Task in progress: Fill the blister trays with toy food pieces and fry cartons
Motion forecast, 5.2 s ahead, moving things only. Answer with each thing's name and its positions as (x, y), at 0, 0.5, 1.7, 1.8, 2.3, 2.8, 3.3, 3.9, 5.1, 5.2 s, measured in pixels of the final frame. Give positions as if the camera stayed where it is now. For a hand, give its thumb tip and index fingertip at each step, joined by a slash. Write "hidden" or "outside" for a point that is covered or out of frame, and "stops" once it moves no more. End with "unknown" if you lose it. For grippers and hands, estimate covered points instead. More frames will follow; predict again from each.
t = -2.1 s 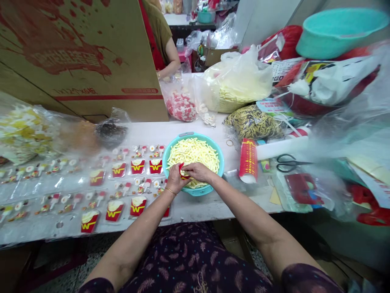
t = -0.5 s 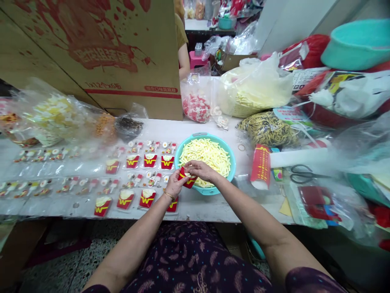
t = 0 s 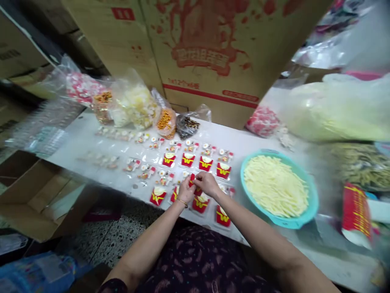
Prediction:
red fry carton with yellow W: (194, 183) (150, 150) (152, 155) stops
red fry carton with yellow W: hidden hidden hidden hidden hidden hidden hidden (301, 219) (264, 190) (265, 191)
stack of red fry cartons: (356, 213) (356, 213) (356, 213) (356, 213) (358, 213) (339, 207) (338, 202) stops
left hand: (197, 183)/(196, 174) (153, 171)/(151, 163) (160, 159)/(159, 153) (173, 160)/(173, 153) (252, 193)/(254, 186) (300, 222)/(301, 215) (290, 216)/(290, 210) (292, 225)/(303, 205) (265, 202)/(265, 178) (267, 201)/(266, 179)
right hand: (194, 181)/(195, 183) (150, 147)/(151, 150) (179, 186)/(176, 182) (204, 201)/(201, 197) (362, 231)/(355, 230) (355, 234)/(343, 233) (342, 219)/(332, 216) (316, 232)/(310, 237) (281, 197)/(276, 190) (277, 195)/(273, 185)

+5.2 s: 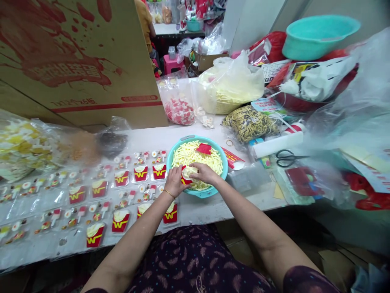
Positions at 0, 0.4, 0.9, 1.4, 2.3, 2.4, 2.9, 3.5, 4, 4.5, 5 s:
right hand: (192, 176)/(189, 168) (191, 175)/(185, 172) (201, 176)/(198, 170) (205, 169)/(204, 169) (193, 171)/(192, 170) (191, 171)/(189, 170) (190, 178)/(188, 181) (196, 167)/(196, 166) (192, 168)/(193, 168) (192, 170)/(188, 170) (196, 171)/(189, 172)

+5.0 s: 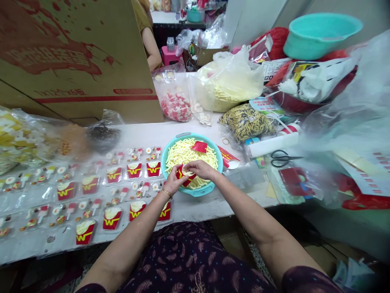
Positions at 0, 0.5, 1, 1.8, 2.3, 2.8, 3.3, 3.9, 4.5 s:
red fry carton with yellow W: (185, 176) (187, 177) (174, 180) (104, 206) (36, 196) (40, 196) stops
red fry carton with yellow W: (199, 146) (199, 146) (199, 146) (199, 146) (199, 146) (199, 146) (199, 146) (200, 147) (176, 178)
left hand: (189, 177)/(183, 166) (191, 175)/(186, 166) (175, 179)/(169, 170) (110, 202)/(108, 192) (37, 222)/(33, 213) (53, 209)/(47, 202) (57, 203)/(55, 195) (165, 185)/(163, 175) (180, 186)/(170, 168)
right hand: (190, 169)/(183, 170) (190, 173)/(185, 175) (197, 171)/(197, 174) (102, 201)/(105, 206) (28, 190)/(35, 193) (39, 191)/(41, 191) (96, 194)/(94, 196) (205, 149)/(203, 148) (185, 169)/(185, 168)

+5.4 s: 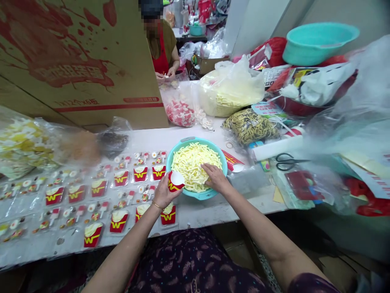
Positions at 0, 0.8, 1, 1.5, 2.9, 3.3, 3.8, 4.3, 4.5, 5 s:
red fry carton with yellow W: (175, 181) (187, 177) (187, 176) (189, 175) (183, 173) (185, 173) (187, 174) (188, 174) (186, 175) (181, 173)
left hand: (181, 189)/(173, 171) (190, 186)/(184, 168) (190, 185)/(184, 168) (193, 183)/(186, 168) (187, 182)/(180, 165) (189, 181)/(182, 165) (193, 179)/(187, 165) (193, 180)/(187, 167) (194, 180)/(186, 169) (187, 178)/(177, 168)
right hand: (207, 181)/(200, 166) (195, 175)/(190, 170) (193, 175)/(188, 167) (195, 175)/(190, 173) (201, 167)/(200, 165) (200, 166)/(197, 162) (192, 174)/(185, 174) (191, 173)/(187, 175) (189, 175)/(184, 177) (201, 177)/(200, 177)

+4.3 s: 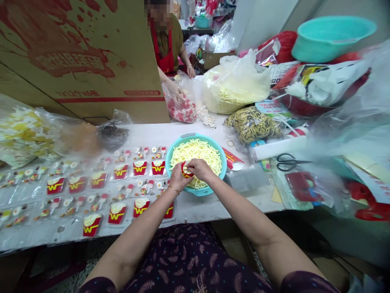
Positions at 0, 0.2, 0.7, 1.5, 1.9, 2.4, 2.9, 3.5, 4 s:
red fry carton with yellow W: (186, 170) (185, 171) (180, 169) (180, 169) (186, 172) (179, 182) (119, 202) (14, 240) (28, 242)
left hand: (191, 176)/(185, 163) (192, 177)/(185, 165) (185, 174)/(176, 163) (184, 176)/(176, 164) (192, 177)/(185, 166) (182, 179)/(178, 171) (135, 191)/(136, 184) (51, 248)/(45, 242) (66, 241)/(64, 232)
right hand: (189, 169)/(186, 171) (187, 171)/(182, 173) (199, 173)/(198, 174) (204, 165)/(204, 165) (191, 168)/(189, 169) (181, 177)/(178, 177) (134, 189)/(135, 191) (54, 223)/(58, 224) (65, 231)/(67, 229)

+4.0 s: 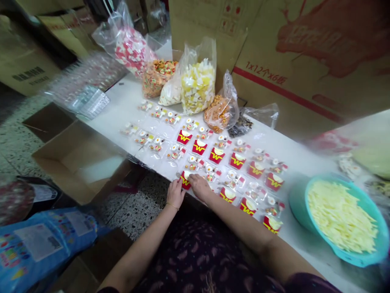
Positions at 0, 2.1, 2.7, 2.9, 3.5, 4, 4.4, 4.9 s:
red fry carton with yellow W: (185, 180) hidden (289, 225) stops
red fry carton with yellow W: hidden hidden hidden hidden outside (354, 243) (320, 219) (332, 221)
left hand: (184, 189)/(184, 180) (310, 222)/(299, 212) (330, 229)/(321, 219) (353, 231)/(352, 220) (382, 255)/outside (344, 253)/(348, 228) (324, 231)/(318, 205) (337, 235)/(331, 208)
right hand: (191, 184)/(188, 181) (387, 245)/(379, 247) outside outside/(383, 246) outside (378, 253)/(366, 248) (342, 221)/(334, 210) (357, 239)/(363, 224)

